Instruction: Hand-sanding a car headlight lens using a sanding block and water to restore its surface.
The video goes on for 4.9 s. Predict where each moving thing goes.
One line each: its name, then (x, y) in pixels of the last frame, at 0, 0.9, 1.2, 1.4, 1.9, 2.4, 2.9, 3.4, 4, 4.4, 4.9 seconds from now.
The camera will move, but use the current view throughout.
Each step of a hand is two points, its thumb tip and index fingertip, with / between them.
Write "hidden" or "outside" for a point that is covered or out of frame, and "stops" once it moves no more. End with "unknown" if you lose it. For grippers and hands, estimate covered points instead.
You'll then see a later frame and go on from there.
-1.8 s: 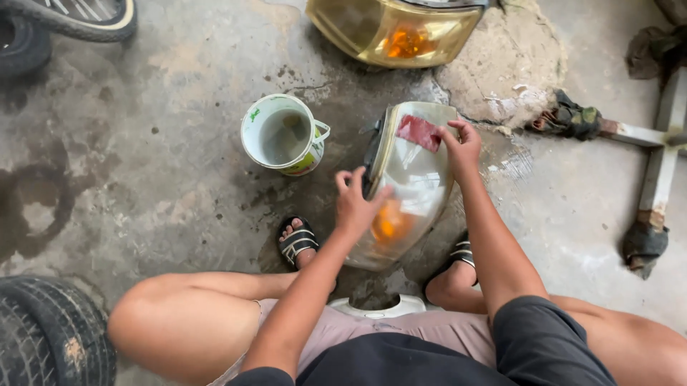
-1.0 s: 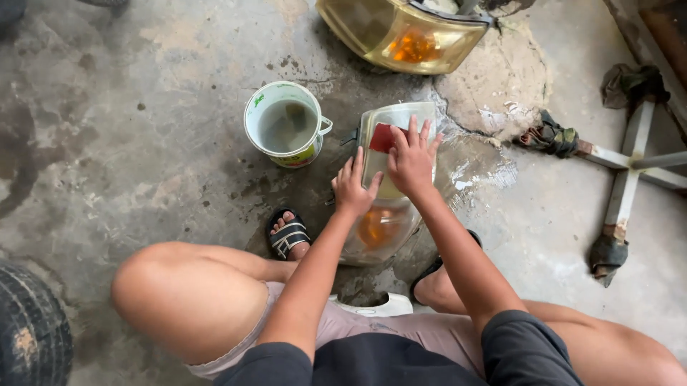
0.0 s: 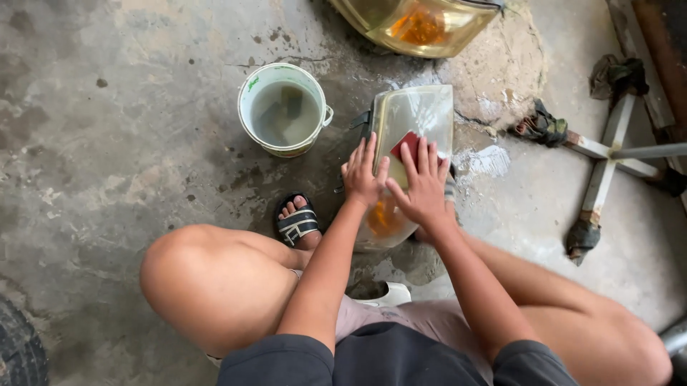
clear car headlight with amber indicator: (406, 166) (404, 167) (402, 165) (405, 161) (412, 165) (411, 158) (411, 163) (424, 163) (424, 165) (417, 165) (419, 162)
red sanding block: (413, 151) (430, 126) (422, 165) (428, 96) (434, 171) (425, 179) (424, 91) (422, 159) (423, 196) (425, 190) (427, 183)
left hand: (387, 160)/(374, 133) (389, 161)/(374, 136) (384, 149)/(366, 122) (385, 146)/(368, 120) (393, 151)/(376, 124) (381, 152)/(373, 127) (388, 156)/(377, 132) (394, 152)/(389, 138) (387, 152)/(388, 139) (379, 156)/(378, 141) (380, 155)/(379, 142)
right hand: (385, 180)/(402, 145) (395, 130)/(413, 114) (384, 185)/(403, 146) (393, 100)/(410, 75) (394, 189)/(416, 150) (389, 196)/(402, 162) (393, 99)/(405, 71) (400, 171)/(400, 142) (393, 215)/(402, 181) (374, 94)/(390, 76) (395, 203)/(406, 169)

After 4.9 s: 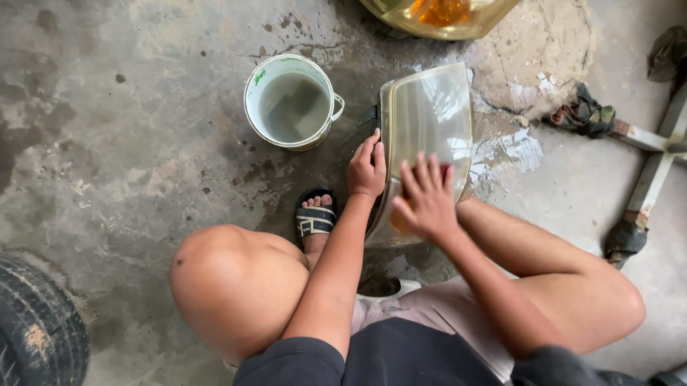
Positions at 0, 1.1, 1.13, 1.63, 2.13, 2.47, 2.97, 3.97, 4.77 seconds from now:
red sanding block: (429, 178) (445, 88) (445, 87) (448, 166) (456, 166) (461, 165) (463, 164) (465, 163) (447, 171)
right hand: (395, 199)/(407, 162) (409, 93)/(431, 63) (411, 93)/(433, 64) (410, 187)/(435, 144) unknown

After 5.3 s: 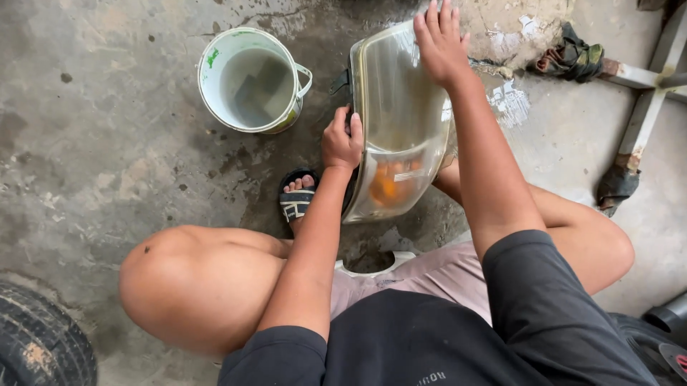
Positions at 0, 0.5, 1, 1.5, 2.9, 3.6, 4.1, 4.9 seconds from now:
red sanding block: (433, 140) (431, 148) (422, 139) (418, 165) (417, 30) (414, 22) (422, 56) (401, 69)
left hand: (354, 118)/(351, 109) (356, 114)/(353, 106) (356, 115)/(353, 109) (356, 111)/(353, 105) (356, 120)/(349, 115) (375, 130)/(352, 117) (375, 128)/(351, 117) (360, 119)/(354, 113)
right hand: (414, 29)/(433, 5) (393, 178)/(418, 126) (387, 174)/(414, 119) (386, 181)/(414, 135) (377, 47)/(404, 11) (378, 32)/(400, 2) (392, 79)/(406, 39) (375, 95)/(378, 53)

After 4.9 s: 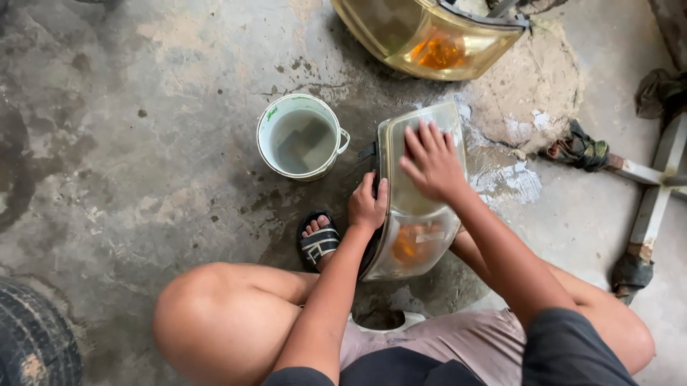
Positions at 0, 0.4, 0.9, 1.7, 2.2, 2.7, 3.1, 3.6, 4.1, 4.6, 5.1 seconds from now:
clear car headlight with amber indicator: (416, 193) (420, 192) (422, 187) (425, 186) (421, 184) (424, 182) (421, 185) (422, 185) (423, 180) (417, 190) (419, 177)
red sanding block: (425, 145) (411, 168) (407, 121) (411, 157) (416, 127) (416, 220) (417, 127) (424, 154) (421, 214) (439, 110) (437, 179)
left hand: (384, 181)/(378, 175) (382, 181)/(378, 176) (376, 178)/(380, 174) (380, 174)/(383, 172) (379, 173)/(380, 169) (377, 173)/(383, 171) (375, 173)/(381, 172) (375, 172)/(381, 171) (378, 174)/(381, 171) (397, 178)/(378, 170) (397, 177)/(380, 169)
right hand: (400, 163)/(406, 129) (379, 191)/(390, 153) (379, 136)/(389, 109) (379, 177)/(388, 143) (389, 136)/(397, 113) (388, 240)/(391, 206) (384, 142)/(397, 115) (397, 171)/(405, 137) (391, 235)/(401, 195) (411, 112)/(426, 90) (411, 195)/(419, 161)

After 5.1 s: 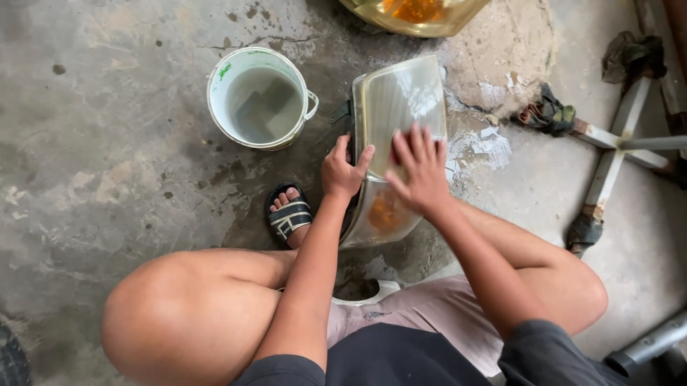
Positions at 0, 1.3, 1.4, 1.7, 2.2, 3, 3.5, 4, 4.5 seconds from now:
clear car headlight with amber indicator: (395, 150) (400, 139) (401, 141) (397, 147) (402, 143) (397, 138) (397, 132) (394, 146) (396, 148)
red sanding block: (414, 152) (393, 156) (391, 189) (387, 90) (390, 179) (396, 142) (405, 180) (422, 80) (427, 116)
left hand: (373, 150)/(353, 141) (349, 139)/(353, 135) (349, 139)/(355, 136) (349, 135)/(355, 132) (354, 135)/(356, 135) (357, 135)/(353, 134) (363, 135)/(352, 130) (363, 137)/(352, 133) (387, 160)/(352, 125)
right hand: (387, 170)/(395, 133) (358, 182)/(367, 139) (362, 217)/(367, 175) (357, 104)/(368, 72) (356, 208)/(367, 160) (373, 167)/(381, 129) (377, 207)/(385, 165) (392, 99)/(411, 63) (392, 142)/(408, 96)

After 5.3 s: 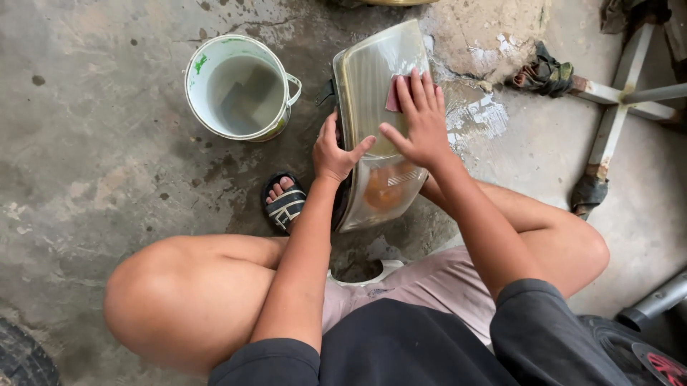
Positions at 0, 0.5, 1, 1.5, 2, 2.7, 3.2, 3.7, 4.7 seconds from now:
clear car headlight with amber indicator: (382, 127) (383, 122) (387, 131) (382, 153) (379, 155) (364, 146) (363, 143) (365, 148) (369, 149)
red sanding block: (407, 94) (413, 117) (396, 29) (392, 97) (398, 138) (377, 79) (373, 117) (377, 118) (367, 58)
left hand: (375, 138)/(341, 111) (377, 137)/(342, 111) (375, 139)/(343, 111) (372, 150)/(342, 130) (367, 154)/(338, 132) (354, 120)/(319, 101) (354, 120)/(319, 102) (352, 128)/(319, 108) (349, 125)/(318, 105)
right hand: (378, 132)/(398, 80) (384, 159)/(401, 101) (368, 57)/(385, 11) (362, 132)/(382, 84) (367, 169)/(385, 128) (363, 89)/(383, 60) (360, 128)/(374, 85) (364, 131)/(377, 88) (352, 72)/(369, 37)

